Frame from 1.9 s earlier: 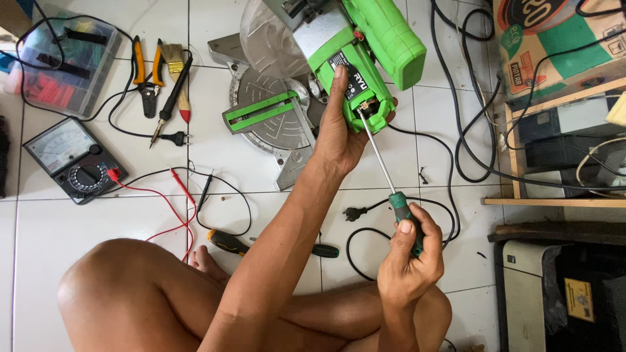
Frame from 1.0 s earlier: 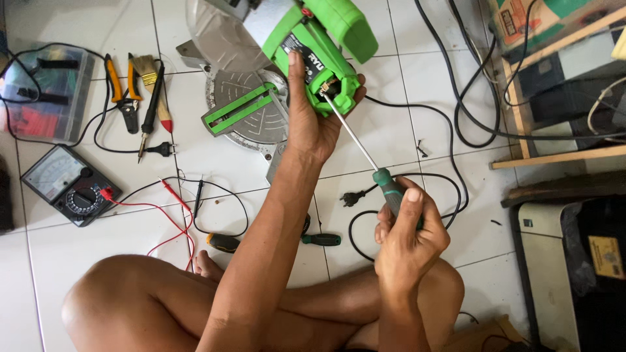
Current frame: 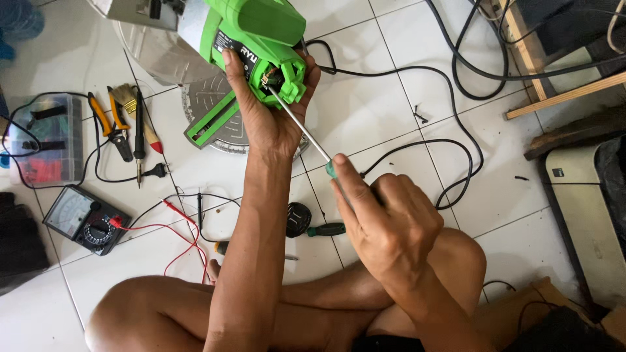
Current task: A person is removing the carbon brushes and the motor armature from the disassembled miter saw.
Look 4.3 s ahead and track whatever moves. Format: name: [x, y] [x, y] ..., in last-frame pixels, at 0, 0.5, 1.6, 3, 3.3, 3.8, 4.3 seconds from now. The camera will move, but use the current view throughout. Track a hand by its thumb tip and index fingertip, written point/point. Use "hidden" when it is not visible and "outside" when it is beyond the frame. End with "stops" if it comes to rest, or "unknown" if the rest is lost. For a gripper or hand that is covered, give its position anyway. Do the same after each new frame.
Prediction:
long green-handled screwdriver: [331, 163] [338, 158] [344, 153] [341, 158] [344, 155] stops
left hand: [225, 55]/[279, 40] [222, 56]/[280, 42] [277, 126]/[321, 114] [355, 174]/[359, 149] [348, 173]/[353, 143] [357, 168]/[359, 140] [344, 166]/[351, 129]
right hand: [333, 179]/[339, 159] [344, 180]/[352, 150] [380, 159]/[386, 149] [346, 204]/[387, 183] [375, 197]/[397, 179] [376, 194]/[387, 181] [375, 196]/[394, 171]

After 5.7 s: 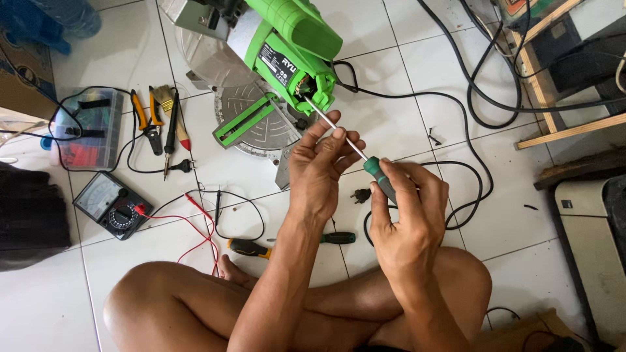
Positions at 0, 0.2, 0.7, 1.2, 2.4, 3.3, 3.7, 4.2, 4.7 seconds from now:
long green-handled screwdriver: [362, 156] [363, 159] [370, 156] [374, 153] [374, 150] [381, 192] [367, 211] [347, 216] [325, 217]
left hand: [341, 133]/[339, 116] [342, 133]/[338, 117] [301, 101]/[281, 86] [301, 98]/[293, 83] [301, 95]/[309, 74] [294, 81]/[298, 75] [291, 87]/[296, 89] [297, 98]/[294, 93] [292, 93]/[284, 82]
right hand: [376, 179]/[383, 160] [371, 174]/[379, 156] [373, 169]/[377, 156] [374, 167]/[377, 151] [375, 165]/[376, 150] [389, 210]/[390, 195] [371, 225]/[373, 212] [349, 226]/[351, 215] [321, 152]/[323, 149]

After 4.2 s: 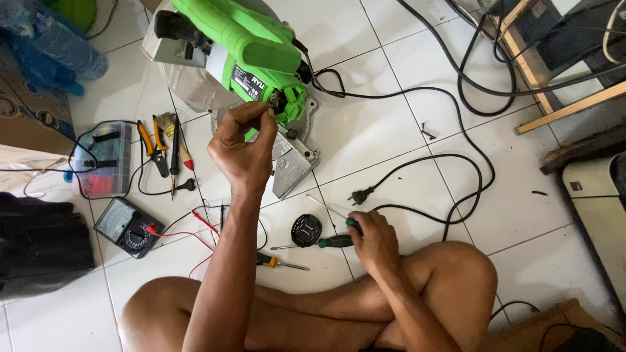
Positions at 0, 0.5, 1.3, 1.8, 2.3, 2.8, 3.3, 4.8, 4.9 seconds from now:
left hand: [269, 110]/[265, 106] [265, 106]/[255, 97] [272, 120]/[260, 101] [265, 106]/[255, 87] [268, 108]/[253, 88] [263, 104]/[248, 90] [264, 108]/[247, 95] [270, 113]/[256, 94] [274, 115]/[255, 96]
right hand: [349, 227]/[350, 216] [300, 158]/[300, 155] [280, 112]/[281, 109] [272, 110]/[272, 104] [272, 104]/[272, 101] [262, 100]/[259, 100] [264, 99]/[263, 102] [400, 198]/[399, 195] [400, 197]/[399, 194]

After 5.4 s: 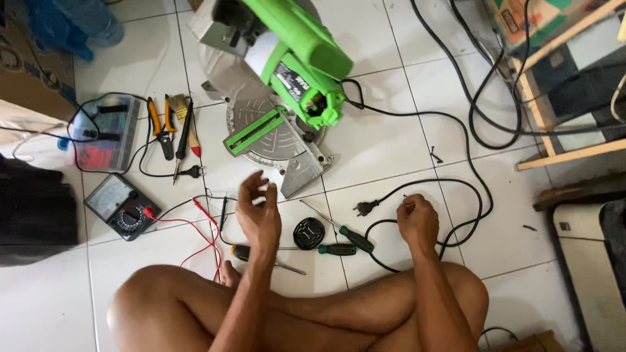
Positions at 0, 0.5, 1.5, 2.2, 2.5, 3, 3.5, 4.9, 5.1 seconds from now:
small metal brush holder: [314, 105] [314, 105] [321, 105] [335, 118] [336, 121] [313, 178] [312, 199] stops
left hand: [273, 184]/[262, 172] [283, 190]/[277, 181] [285, 189]/[280, 180] [291, 184]/[287, 174] [291, 183]/[287, 174] [286, 187]/[286, 171] [278, 205]/[280, 196] [272, 212]/[271, 205] [272, 211]/[271, 203]
right hand: [405, 206]/[406, 204] [313, 127]/[314, 118] [312, 109]/[312, 99] [324, 125]/[328, 111] [325, 129]/[330, 112] [304, 189]/[305, 176] [309, 211]/[312, 201] stops

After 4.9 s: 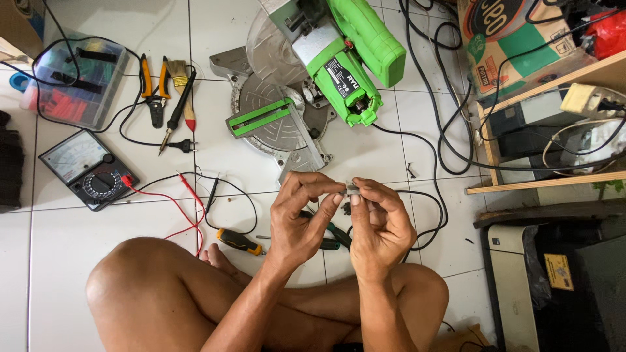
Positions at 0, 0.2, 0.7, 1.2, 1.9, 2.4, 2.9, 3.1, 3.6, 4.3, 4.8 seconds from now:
small metal brush holder: [352, 191] [353, 191] [345, 186] [344, 187] [340, 187] [335, 186] [318, 179] [310, 177] [309, 175] [303, 171] [298, 166]
small carbon brush with spring: hidden hidden hidden hidden [351, 191] [346, 189] [325, 209] [321, 210] [312, 212] [309, 212] [309, 206]
left hand: [338, 192]/[343, 185] [338, 191]/[342, 183] [341, 194]/[347, 185] [338, 192]/[339, 181] [333, 191]/[334, 181] [329, 191]/[331, 179] [316, 186]/[316, 175] [308, 184]/[309, 173] [305, 183]/[305, 171] [299, 179]/[297, 169] [294, 175]/[292, 165]
right hand: [355, 196]/[363, 192] [356, 196]/[366, 192] [350, 194]/[367, 188] [345, 197]/[354, 188] [357, 196]/[357, 188] [355, 201]/[357, 194] [335, 212]/[335, 204] [329, 214]/[329, 206] [317, 217]/[316, 209] [312, 211]/[308, 209] [311, 208]/[314, 198]

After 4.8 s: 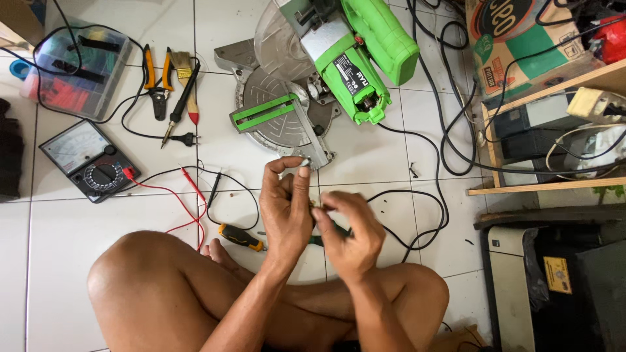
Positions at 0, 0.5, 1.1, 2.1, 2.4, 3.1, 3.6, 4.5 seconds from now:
small metal brush holder: [305, 162] [275, 150] [277, 150] [279, 151] [298, 154] [368, 165] [397, 169] hidden
left hand: [301, 171]/[299, 161] [272, 160]/[269, 153] [274, 160]/[273, 154] [277, 160]/[275, 153] [294, 162]/[293, 154] [360, 205]/[360, 202] [380, 155]/[372, 140] [383, 104]/[374, 103]
right hand: [318, 206]/[322, 196] [357, 124]/[367, 102] [357, 121]/[368, 101] [355, 125]/[360, 107] [323, 175]/[324, 161] [357, 197]/[347, 203] [385, 171]/[389, 167] [381, 170]/[383, 162]

